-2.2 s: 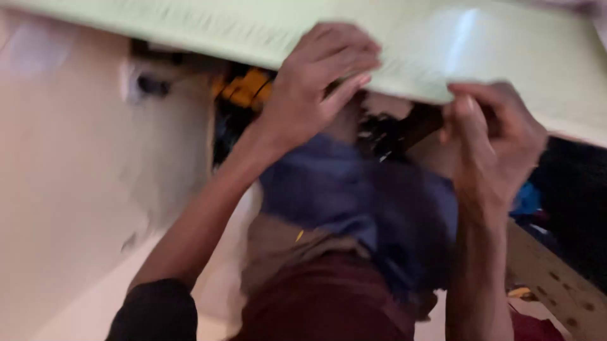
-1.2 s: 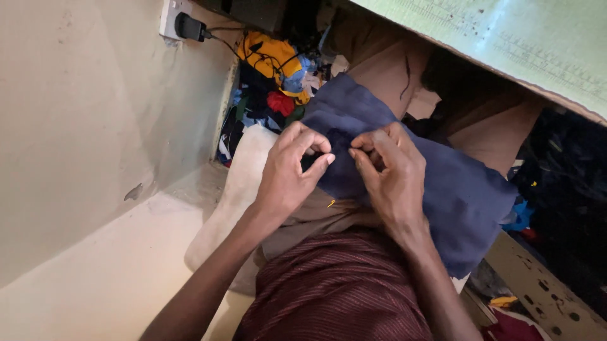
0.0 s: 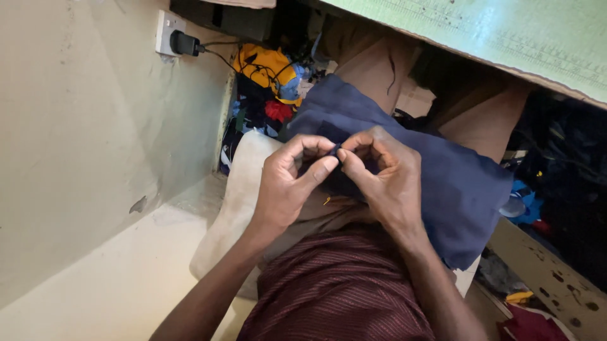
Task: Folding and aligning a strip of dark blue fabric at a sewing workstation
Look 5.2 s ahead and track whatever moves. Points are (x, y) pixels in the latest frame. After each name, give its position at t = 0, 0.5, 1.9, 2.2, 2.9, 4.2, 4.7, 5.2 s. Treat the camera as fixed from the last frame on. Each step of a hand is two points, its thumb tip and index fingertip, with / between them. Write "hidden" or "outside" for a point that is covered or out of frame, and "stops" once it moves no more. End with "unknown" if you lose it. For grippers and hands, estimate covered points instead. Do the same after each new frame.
dark blue fabric strip: (425, 204) (398, 199) (357, 89) (439, 58) (439, 45) (450, 6) (459, 2) outside
left hand: (333, 157)/(333, 146) (309, 155)/(307, 150) unknown
right hand: (340, 150)/(343, 147) (457, 212)/(460, 201) (441, 218)/(451, 192) (395, 152)/(406, 174) (411, 129)/(401, 133) (418, 98)/(424, 104) (399, 138)/(405, 139) (425, 95)/(439, 88)

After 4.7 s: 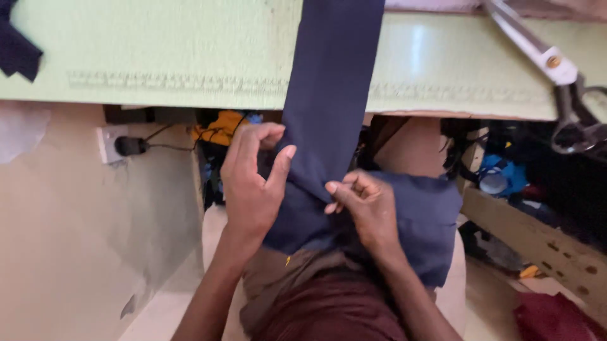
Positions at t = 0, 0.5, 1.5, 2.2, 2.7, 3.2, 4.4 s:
dark blue fabric strip: (334, 66) outside outside hidden hidden hidden hidden
dark blue fabric strip: hidden hidden (347, 217) (347, 217) (379, 230) (376, 235) (333, 226)
left hand: (289, 142)/(281, 128) (361, 96)/(375, 55) outside (261, 169)/(274, 167) (260, 231)/(252, 229) (259, 235)/(252, 219) (273, 231)/(270, 229)
right hand: (332, 188)/(339, 187) (333, 154)/(343, 144) (397, 5)/outside (354, 189)/(348, 188) (285, 217)/(286, 213) (286, 227)/(279, 229) (286, 266)/(284, 263)

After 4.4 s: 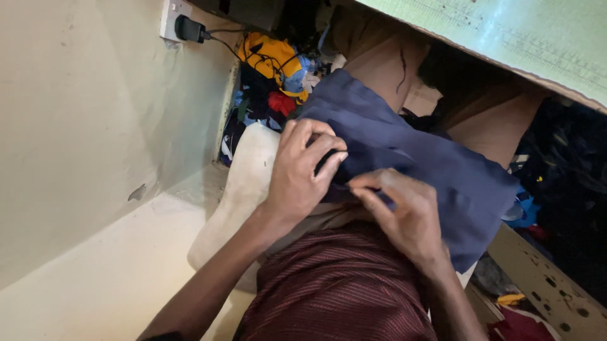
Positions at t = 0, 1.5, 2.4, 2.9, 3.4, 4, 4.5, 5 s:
dark blue fabric strip: (389, 175) (382, 187) (394, 198) (391, 183) (428, 57) (432, 66) (432, 51) outside
left hand: (346, 150)/(342, 148) (347, 149)/(348, 143) (321, 152)/(317, 146) (298, 113)/(293, 103) outside outside outside (410, 54)/(395, 37)
right hand: (350, 189)/(348, 186) (394, 195)/(398, 183) (472, 210)/(477, 193) (493, 218)/(500, 219) (408, 158)/(412, 162) (406, 149)/(413, 156) (406, 138)/(425, 164) (436, 99)/(434, 105)

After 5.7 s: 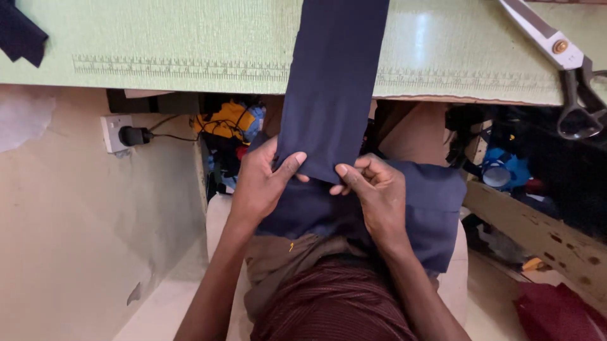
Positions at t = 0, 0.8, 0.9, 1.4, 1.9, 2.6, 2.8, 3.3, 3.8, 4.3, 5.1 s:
dark blue fabric strip: (337, 62) outside outside outside hidden hidden hidden hidden hidden hidden hidden
dark blue fabric strip: hidden hidden hidden (350, 197) (350, 197) (370, 211) (368, 215) (363, 213) (356, 214) (370, 237) (334, 228)
left hand: (307, 151)/(307, 161) (359, 53)/(377, 33) (360, 47)/(374, 27) (355, 14)/outside outside (266, 224)/(259, 220) (263, 225)/(257, 223) (259, 207)/(258, 206) (248, 209)/(252, 206) (252, 228)/(257, 225) (226, 234)/(229, 232)
right hand: (339, 166)/(343, 168) (356, 107)/(364, 119) (364, 89)/(370, 101) outside outside (281, 209)/(276, 192) (283, 201)/(279, 192) (277, 205)/(274, 198) (270, 244)/(268, 243) (267, 222)/(270, 217) (374, 229)/(372, 212)

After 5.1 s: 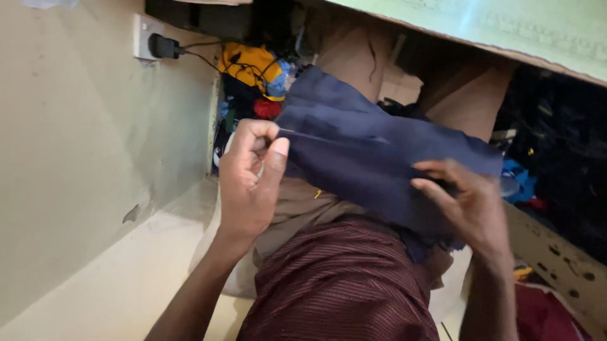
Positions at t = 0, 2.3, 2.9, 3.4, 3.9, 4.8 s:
dark blue fabric strip: (370, 180) (409, 36) (404, 40) outside outside outside
left hand: (279, 144)/(279, 145) outside outside outside (373, 61)/(373, 56) (457, 11)/outside
right hand: (415, 187)/(416, 169) (382, 133)/(387, 142) (386, 128)/(397, 145) (385, 104)/(409, 126) (409, 70)/(414, 75) (395, 94)/(416, 92)

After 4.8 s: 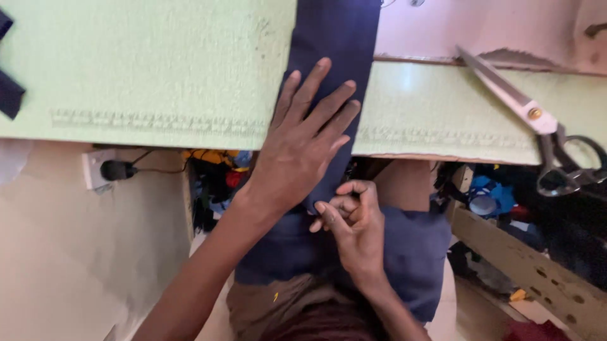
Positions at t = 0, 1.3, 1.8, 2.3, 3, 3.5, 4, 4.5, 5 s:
dark blue fabric strip: hidden (334, 258) (334, 258) (369, 274) (338, 255) (317, 271) (305, 278) (304, 280) (337, 267)
left hand: (347, 134)/(360, 103) (359, 5)/outside (238, 217)/(250, 205) (247, 267)/(241, 260) (254, 241)/(252, 229) (251, 271)/(253, 263) (248, 288)/(253, 276) (263, 289)/(260, 272) (220, 287)/(226, 280)
right hand: (320, 202)/(339, 194) (389, 53)/(379, 36) (328, 250)/(323, 241) (274, 269)/(273, 262) (252, 301)/(255, 305) (259, 268)/(261, 265) (265, 272)/(268, 274) (273, 269)/(274, 271) (387, 268)/(389, 257)

